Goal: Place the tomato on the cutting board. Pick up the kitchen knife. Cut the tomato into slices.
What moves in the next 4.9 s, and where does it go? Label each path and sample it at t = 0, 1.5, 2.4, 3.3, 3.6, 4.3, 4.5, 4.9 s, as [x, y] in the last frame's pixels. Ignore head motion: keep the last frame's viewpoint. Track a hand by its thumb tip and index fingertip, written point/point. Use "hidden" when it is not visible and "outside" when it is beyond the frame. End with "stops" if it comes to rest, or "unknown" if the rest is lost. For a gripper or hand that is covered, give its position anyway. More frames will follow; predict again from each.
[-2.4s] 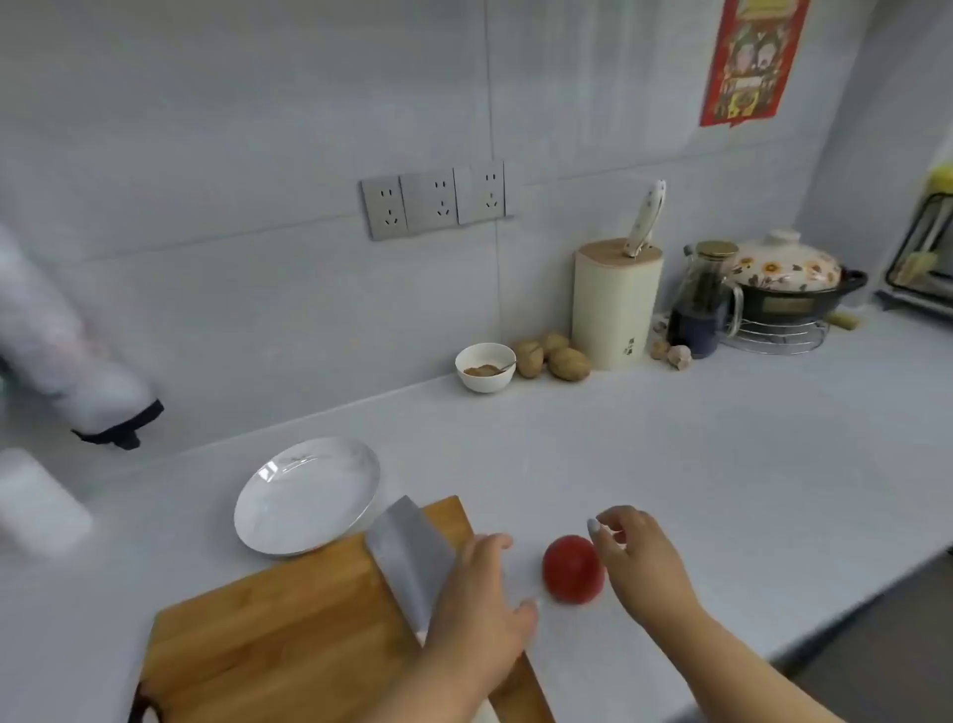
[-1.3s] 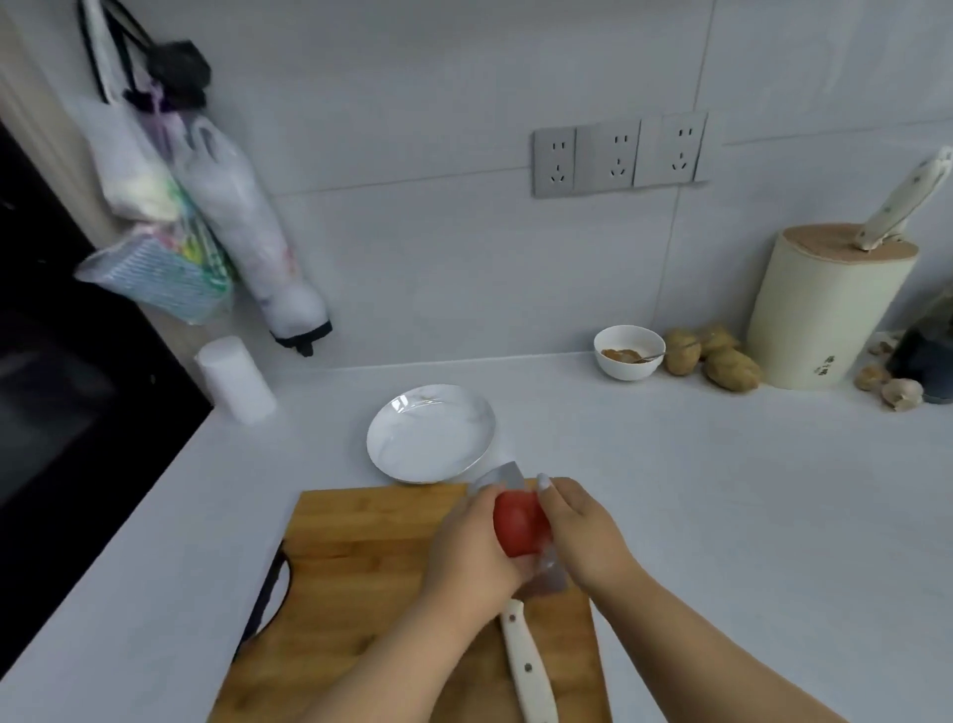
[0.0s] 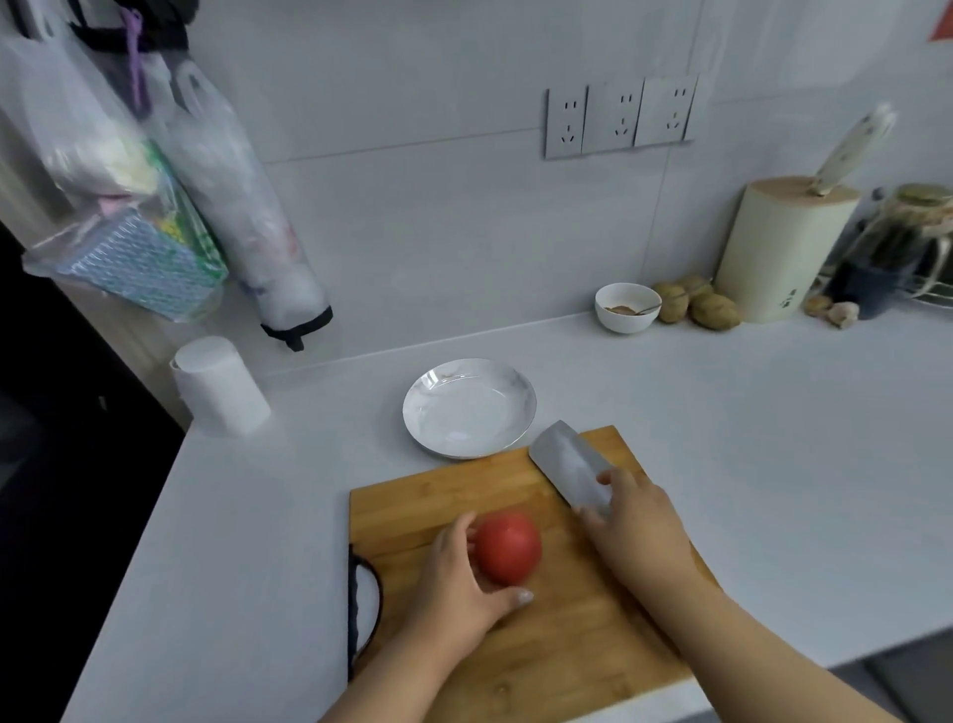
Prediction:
red tomato: [506, 549] [539, 541] stops
kitchen knife with cream handle: [585, 482] [629, 503] [602, 492] [558, 494] [557, 496] [599, 491] [608, 495] [567, 487]
left hand: [537, 594]/[474, 504] [543, 523]/[535, 506] [547, 520]/[536, 496] stops
right hand: [576, 496]/[601, 468] [614, 475]/[662, 537] [580, 475]/[636, 532] [535, 481]/[583, 535] [536, 484]/[578, 537] [576, 468]/[627, 521] [587, 470]/[648, 521] [536, 466]/[592, 518]

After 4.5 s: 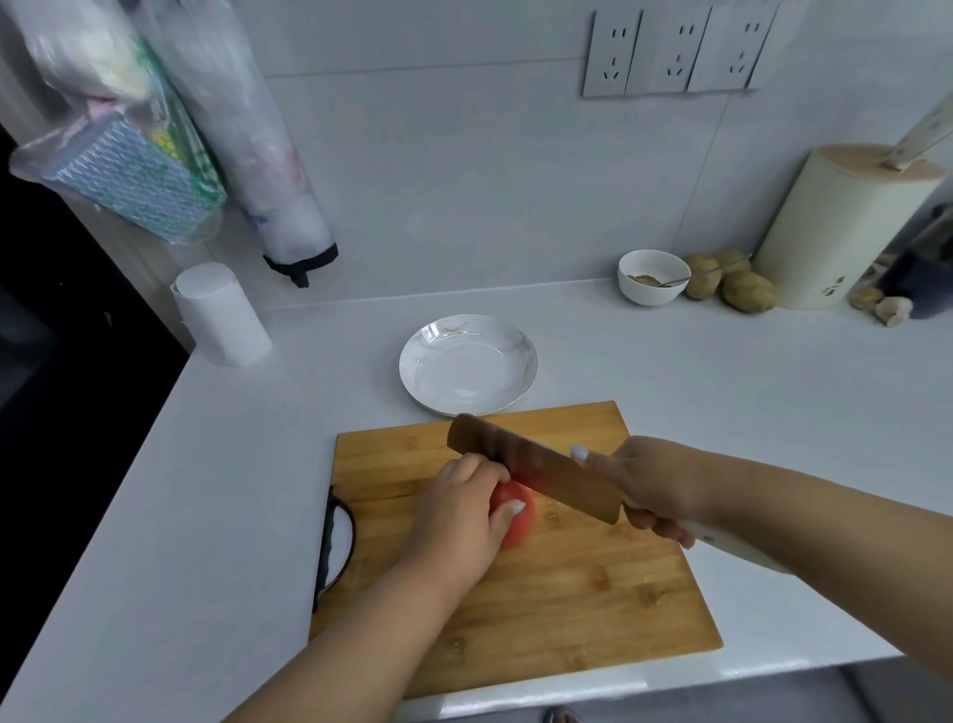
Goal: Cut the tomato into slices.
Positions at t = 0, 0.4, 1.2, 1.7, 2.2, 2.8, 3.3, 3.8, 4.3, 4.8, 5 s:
kitchen knife with cream handle: [572, 482] [529, 468] [526, 482] [540, 482] [579, 486] [540, 479] [530, 490] [532, 493] [573, 486] [580, 489] [548, 479]
right hand: [570, 446]/[626, 506] [518, 435]/[569, 495] [521, 455]/[546, 505] [538, 449]/[569, 504] [580, 450]/[608, 502] [534, 445]/[566, 505] [521, 459]/[550, 512] [525, 465]/[550, 518] [575, 453]/[594, 503] [580, 452]/[600, 510] [541, 446]/[557, 496]

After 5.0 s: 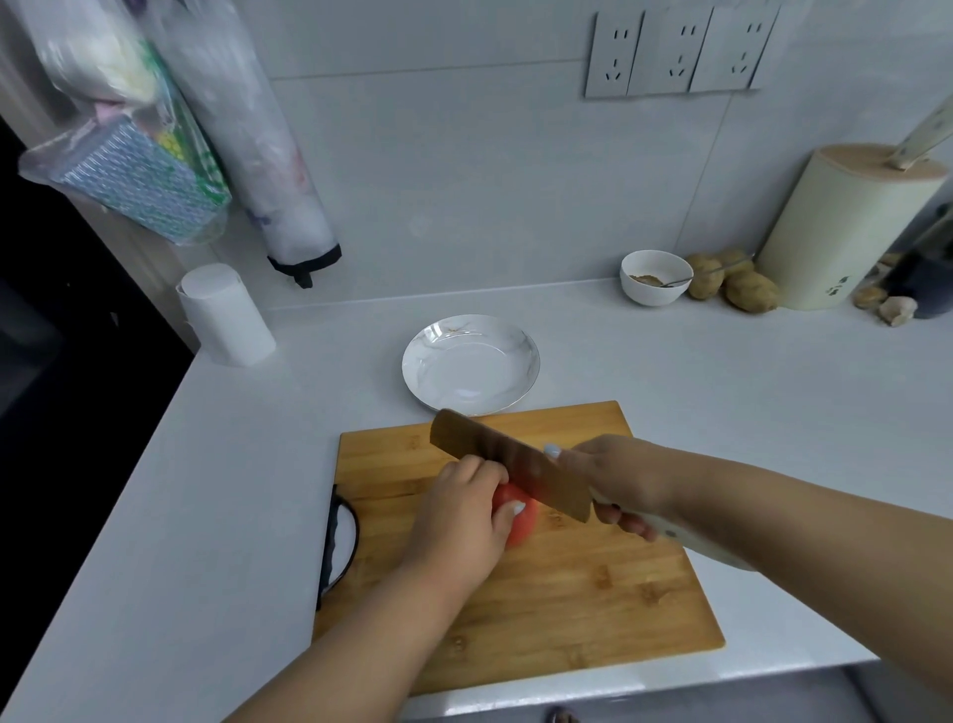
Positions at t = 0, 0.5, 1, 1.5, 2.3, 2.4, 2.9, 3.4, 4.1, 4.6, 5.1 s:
kitchen knife with cream handle: [549, 479] [574, 502] [533, 494] [535, 496] [569, 485] [579, 492] [566, 491] [563, 503] [533, 498] stops
left hand: [525, 490]/[515, 467] [523, 491]/[516, 468] [523, 493]/[514, 470] [517, 492]/[513, 465] [519, 498]/[516, 469] [519, 497]/[516, 468] [518, 498]/[515, 469] [519, 497]/[516, 474] [516, 498]/[513, 469] [519, 508]/[517, 479] [521, 518]/[527, 490]
right hand: [543, 445]/[559, 496] [573, 468]/[595, 519] [527, 467]/[537, 508] [528, 464]/[530, 492] [576, 450]/[596, 499] [586, 457]/[603, 507] [566, 454]/[588, 509] [557, 468]/[579, 516] [524, 472]/[535, 505] [524, 473]/[536, 488] [523, 473]/[544, 521]

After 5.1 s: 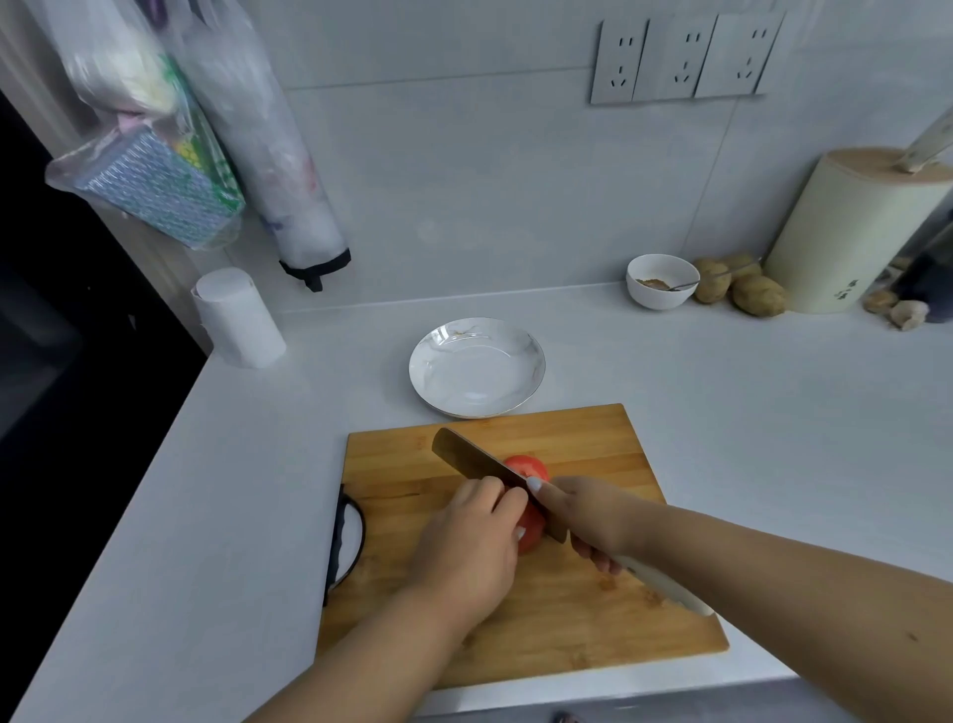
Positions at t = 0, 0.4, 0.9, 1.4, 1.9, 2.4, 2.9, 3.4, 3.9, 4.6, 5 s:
kitchen knife with cream handle: [536, 499] [543, 498] [589, 503] [549, 487] [573, 508] [527, 500] [530, 502] [562, 496] [581, 503] [565, 504] [544, 503]
left hand: [525, 517]/[531, 491] [514, 499]/[516, 492] [507, 494]/[515, 478] [510, 495]/[517, 476] [526, 506]/[521, 478] [524, 512]/[515, 485] [524, 519]/[520, 489] [525, 507]/[516, 482] stops
right hand: [527, 474]/[549, 522] [537, 465]/[564, 517] [593, 466]/[624, 525] [545, 451]/[564, 506] [572, 472]/[589, 522] [519, 469]/[537, 515] [519, 475]/[541, 530] [560, 460]/[588, 521] [582, 467]/[603, 522] [557, 466]/[588, 523] [531, 468]/[560, 520]

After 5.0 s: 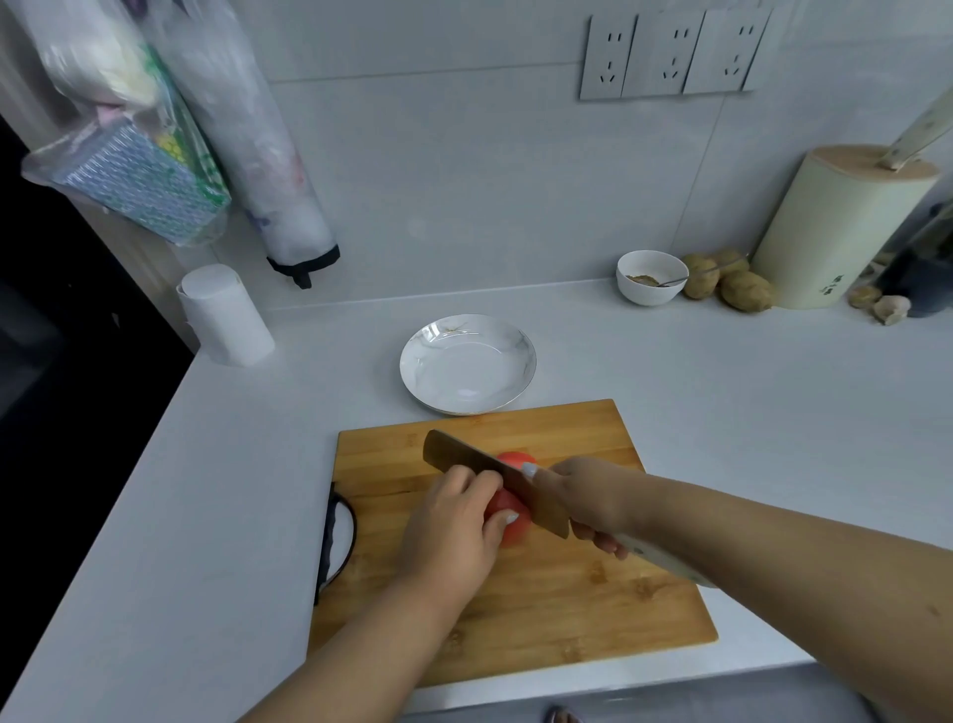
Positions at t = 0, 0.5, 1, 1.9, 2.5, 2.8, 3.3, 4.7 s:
kitchen knife with cream handle: [535, 498] [512, 496] [516, 501] [535, 486] [565, 498] [528, 485] [553, 504] [528, 510]
left hand: [516, 505]/[507, 479] [519, 521]/[514, 490] [511, 520]/[505, 500] [511, 508]/[501, 487] [512, 501]/[500, 477] [514, 505]/[505, 482] stops
right hand: [521, 464]/[551, 515] [506, 474]/[531, 521] [509, 472]/[524, 513] [536, 451]/[554, 499] [566, 463]/[586, 514] [524, 451]/[545, 505] [549, 467]/[578, 518] [523, 488]/[526, 513]

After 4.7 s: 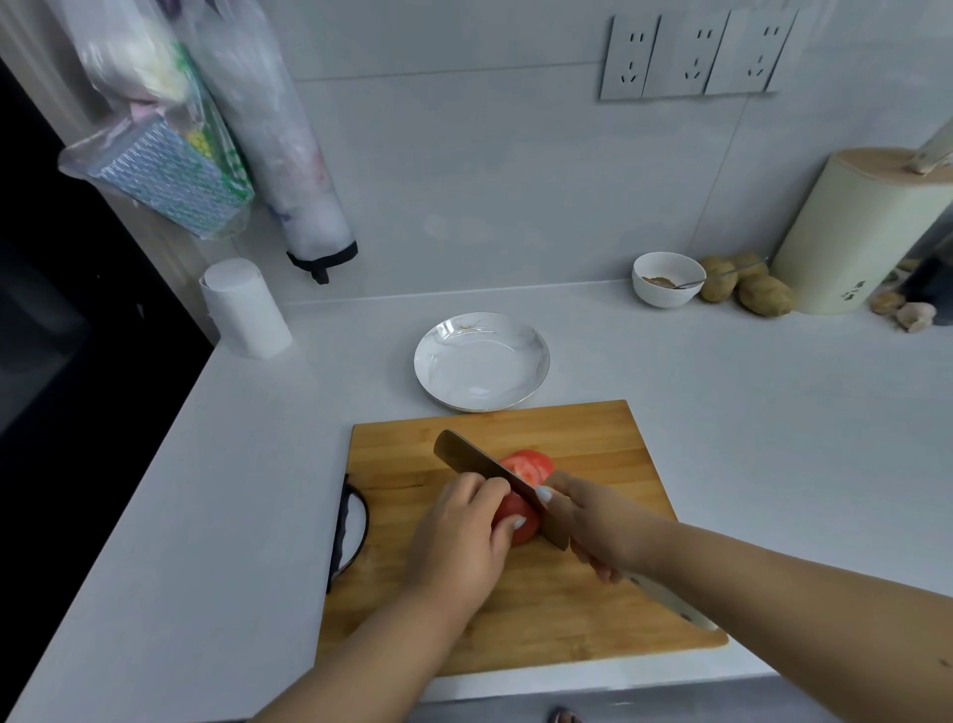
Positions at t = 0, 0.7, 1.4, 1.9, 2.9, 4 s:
kitchen knife with cream handle: [539, 507] [541, 507] [538, 505] [575, 501] [564, 507] [531, 503]
right hand: [535, 484]/[538, 510] [537, 483]/[531, 495] [532, 469]/[554, 527] [577, 467]/[619, 530] [561, 471]/[603, 539] [532, 497]/[548, 536]

